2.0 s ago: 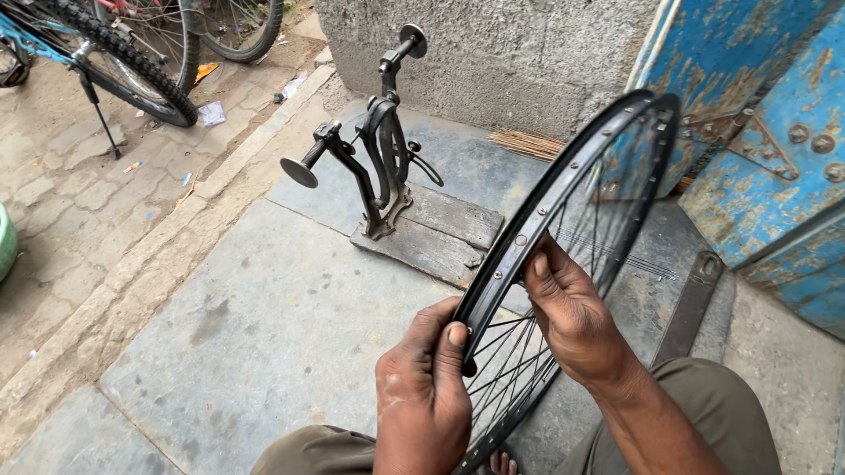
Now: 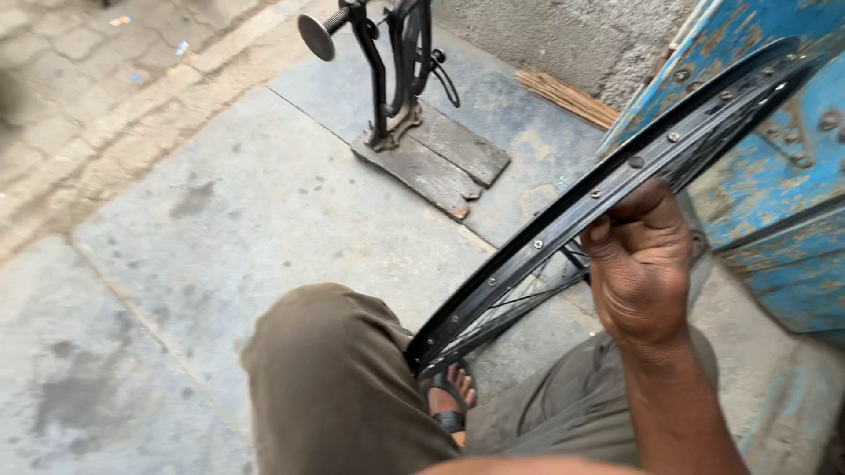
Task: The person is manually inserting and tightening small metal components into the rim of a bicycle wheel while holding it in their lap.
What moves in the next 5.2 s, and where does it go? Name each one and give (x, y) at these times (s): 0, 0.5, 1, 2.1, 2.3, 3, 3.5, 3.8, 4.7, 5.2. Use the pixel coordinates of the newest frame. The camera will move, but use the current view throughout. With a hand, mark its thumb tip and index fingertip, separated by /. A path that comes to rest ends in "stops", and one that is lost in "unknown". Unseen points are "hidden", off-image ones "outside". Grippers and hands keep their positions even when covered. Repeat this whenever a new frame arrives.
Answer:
black spoked bicycle wheel: (607, 222) (618, 206) (591, 187) (586, 194) (590, 195) (594, 200) (607, 192) (614, 196) (585, 204) (575, 206)
right hand: (582, 230)/(600, 222) (570, 210)/(595, 171) (571, 186)/(573, 159) (558, 213)/(533, 195) (553, 220)/(529, 194) (554, 192)/(502, 204) (541, 215)/(502, 209) (511, 235)/(515, 216) (525, 228)/(562, 182) (562, 203)/(510, 195)

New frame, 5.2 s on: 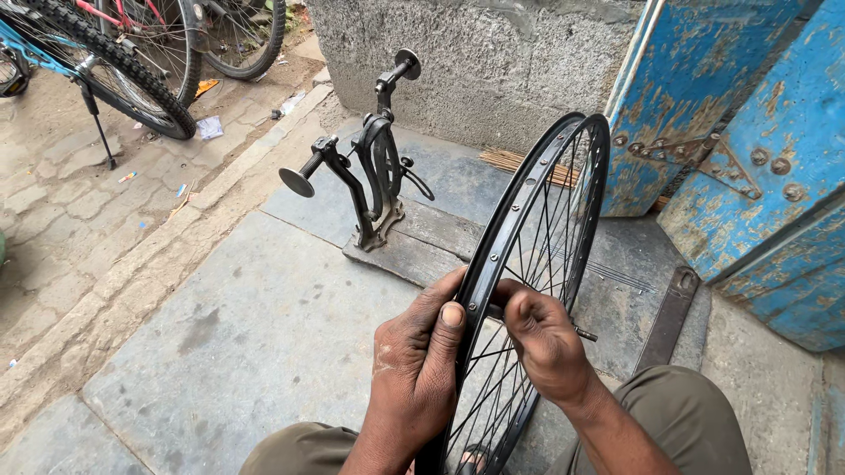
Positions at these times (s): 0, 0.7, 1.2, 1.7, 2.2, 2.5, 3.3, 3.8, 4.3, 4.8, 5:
black spoked bicycle wheel: (522, 303) (521, 304) (526, 302) (535, 303) (552, 301) (538, 303) (525, 309) (527, 310) (526, 309) (535, 302) (534, 307)
round metal spoke wrench: (495, 310) (486, 314) (482, 342) (467, 350) (543, 273) (532, 272) (503, 303) (504, 311) (500, 318) (498, 324) (504, 329)
left hand: (459, 305)/(468, 271) (456, 300)/(468, 270) (444, 294)/(452, 265) (446, 293)/(459, 267) (494, 324)/(505, 278) (484, 323)/(494, 277) (473, 321)/(471, 275) (477, 324)/(480, 276) (476, 322)/(476, 274) stops
right hand: (511, 302)/(470, 296) (476, 339)/(474, 290) (467, 376)/(476, 315) (472, 366)/(453, 330) (539, 290)/(534, 262) (517, 289)/(525, 268) (503, 312)/(505, 293) (513, 315)/(486, 300) (513, 297)/(472, 311) (489, 331)/(473, 312) (482, 332)/(482, 299)

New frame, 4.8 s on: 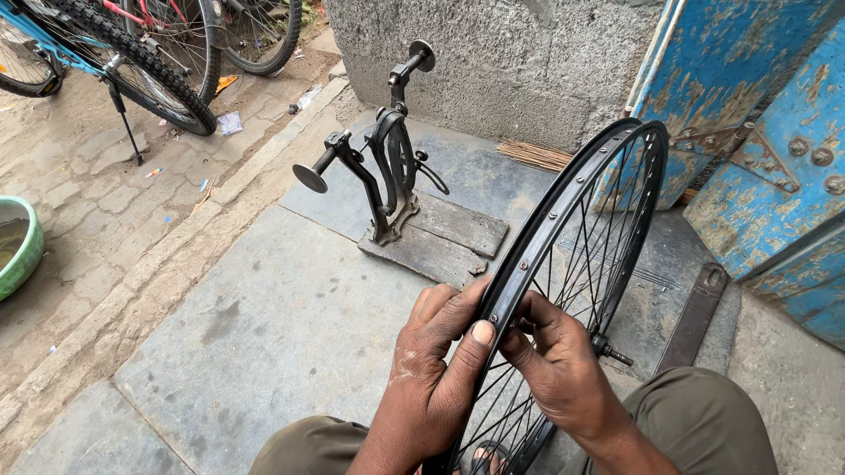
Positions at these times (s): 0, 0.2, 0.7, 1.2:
black spoked bicycle wheel: (554, 310) (553, 315) (544, 322) (549, 332)
round metal spoke wrench: (515, 330) (521, 336) (537, 353) (503, 373)
right hand: (505, 338)/(489, 317) (498, 338)/(499, 304) (519, 374)/(544, 321) (502, 400)/(495, 345)

